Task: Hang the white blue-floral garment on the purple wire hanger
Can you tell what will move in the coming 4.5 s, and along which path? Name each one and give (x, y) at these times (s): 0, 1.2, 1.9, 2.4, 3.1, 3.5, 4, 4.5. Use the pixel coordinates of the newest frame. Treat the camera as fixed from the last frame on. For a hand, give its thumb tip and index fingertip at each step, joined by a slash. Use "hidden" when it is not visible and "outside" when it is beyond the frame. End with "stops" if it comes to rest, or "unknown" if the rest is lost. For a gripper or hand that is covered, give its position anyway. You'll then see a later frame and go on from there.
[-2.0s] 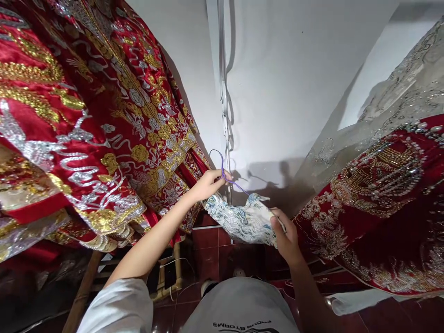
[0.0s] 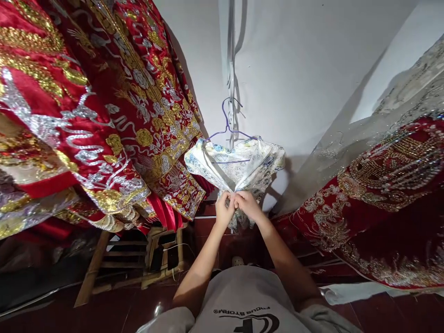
white blue-floral garment: (237, 171) (229, 174) (245, 208) (231, 203) (236, 190) (244, 185) (243, 186) (233, 202)
purple wire hanger: (230, 143) (230, 143) (230, 143) (230, 143) (243, 146) (242, 143) (231, 140) (221, 159)
right hand: (232, 192)/(234, 202) (232, 189)/(230, 196) (238, 189)/(235, 183) (247, 166)/(247, 167) (251, 168)/(249, 168) (274, 158)/(284, 140) unknown

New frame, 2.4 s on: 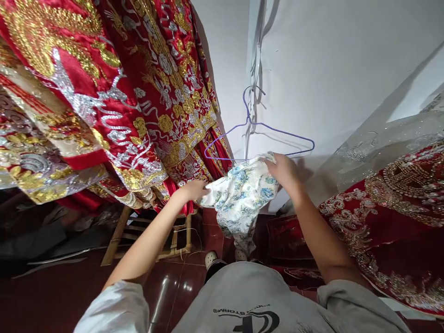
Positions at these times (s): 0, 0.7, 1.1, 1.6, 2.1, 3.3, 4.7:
white blue-floral garment: (241, 196) (248, 184) (257, 179) (255, 181) (245, 195) (247, 185) (244, 173)
purple wire hanger: (253, 137) (264, 138) (263, 134) (252, 130) (244, 147) (254, 138) (259, 133)
left hand: (213, 190)/(209, 191) (216, 153)/(221, 143) (218, 141)/(222, 143) (224, 126)/(224, 131) (232, 113)/(228, 131) (218, 150)/(211, 147) (248, 195)/(248, 197)
right hand: (262, 161)/(261, 162) (265, 163)/(264, 162) (292, 154)/(305, 136) unknown

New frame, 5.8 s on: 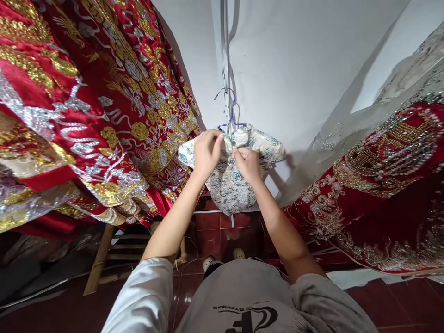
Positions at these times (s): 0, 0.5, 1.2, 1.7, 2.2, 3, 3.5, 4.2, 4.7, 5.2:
white blue-floral garment: (231, 172) (234, 170) (240, 201) (230, 196) (231, 182) (240, 180) (254, 182) (240, 201) (214, 199) (242, 177)
purple wire hanger: (232, 130) (232, 130) (232, 130) (232, 130) (232, 130) (233, 134) (235, 119) (234, 141) (212, 141) (219, 122)
left hand: (221, 134)/(222, 137) (190, 164)/(191, 171) (235, 200)/(237, 202) (199, 186)/(193, 189) (194, 170)/(189, 166) (195, 128)/(199, 125) (223, 121)/(226, 125) (240, 126)/(240, 136) (215, 118)/(215, 123) (202, 122)/(211, 116)
right hand: (233, 149)/(234, 160) (241, 179)/(242, 186) (238, 171)/(242, 171) (251, 154)/(249, 154) (255, 158)/(252, 157) unknown

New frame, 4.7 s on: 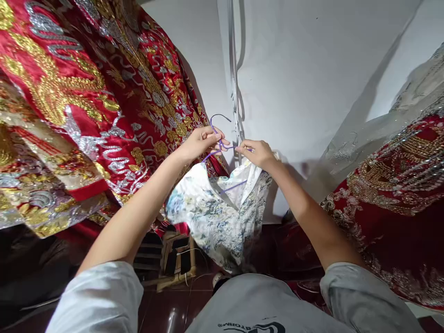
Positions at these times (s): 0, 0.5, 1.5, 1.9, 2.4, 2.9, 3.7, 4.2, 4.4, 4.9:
white blue-floral garment: (223, 211) (251, 189) (243, 179) (233, 180) (234, 183) (235, 185) (238, 187) (242, 214) (252, 208) (248, 206)
purple wire hanger: (222, 159) (228, 141) (232, 147) stops
left hand: (225, 135)/(225, 139) (213, 138)/(222, 132) (219, 179)/(219, 178) (238, 206)/(237, 203) (241, 206)/(240, 210) (224, 169)/(226, 163) unknown
right hand: (235, 147)/(240, 154) (235, 128)/(240, 136) (239, 179)/(240, 190) (240, 194)/(242, 205) (238, 171)/(239, 180) (230, 153)/(232, 164) (234, 195)/(237, 204) (237, 195)/(235, 193) (262, 175)/(261, 171) (259, 158)/(257, 156)

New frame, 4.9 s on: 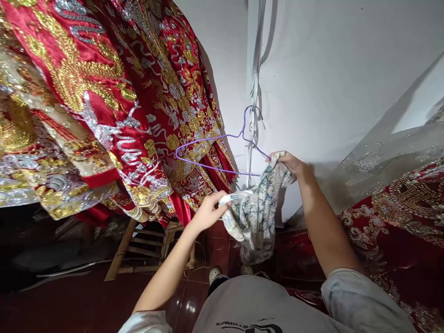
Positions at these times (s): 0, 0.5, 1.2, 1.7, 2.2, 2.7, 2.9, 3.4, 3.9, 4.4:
white blue-floral garment: (257, 211) (258, 183) (259, 187) (260, 202) (241, 232) (249, 203) (251, 201) (259, 180) (248, 179) (250, 182)
purple wire hanger: (232, 151) (247, 149) (249, 147) (237, 149) (257, 189) (258, 146) (252, 155) (256, 154) stops
left hand: (231, 202)/(228, 208) (212, 170)/(210, 168) (235, 138)/(236, 135) (235, 123)/(234, 135) (262, 152)/(258, 166) (231, 141)/(232, 133) (225, 155)/(218, 150) (243, 173)/(240, 176) (251, 206)/(248, 203) (252, 201)/(251, 205)
right hand: (273, 162)/(270, 159) (279, 159)/(270, 151) (278, 153)/(276, 153) (248, 164)/(249, 164) (258, 168)/(261, 178) unknown

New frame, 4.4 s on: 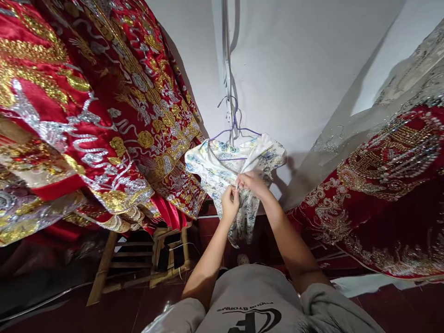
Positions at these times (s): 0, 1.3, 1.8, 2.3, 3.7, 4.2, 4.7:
white blue-floral garment: (234, 173) (229, 168) (246, 179) (242, 211) (245, 176) (251, 181) (257, 211)
purple wire hanger: (234, 141) (234, 141) (234, 141) (234, 141) (237, 137) (241, 132) (264, 156)
left hand: (239, 191)/(238, 195) (181, 142)/(188, 147) (215, 174)/(216, 180) (237, 180)/(237, 179) (197, 147)/(205, 143) (234, 126)/(234, 132) (257, 150)/(244, 165)
right hand: (238, 175)/(238, 181) (237, 172)/(240, 181) (247, 186)/(250, 194) (238, 190)/(236, 189) (274, 152)/(278, 151) (273, 129)/(257, 142) (253, 163)/(249, 160)

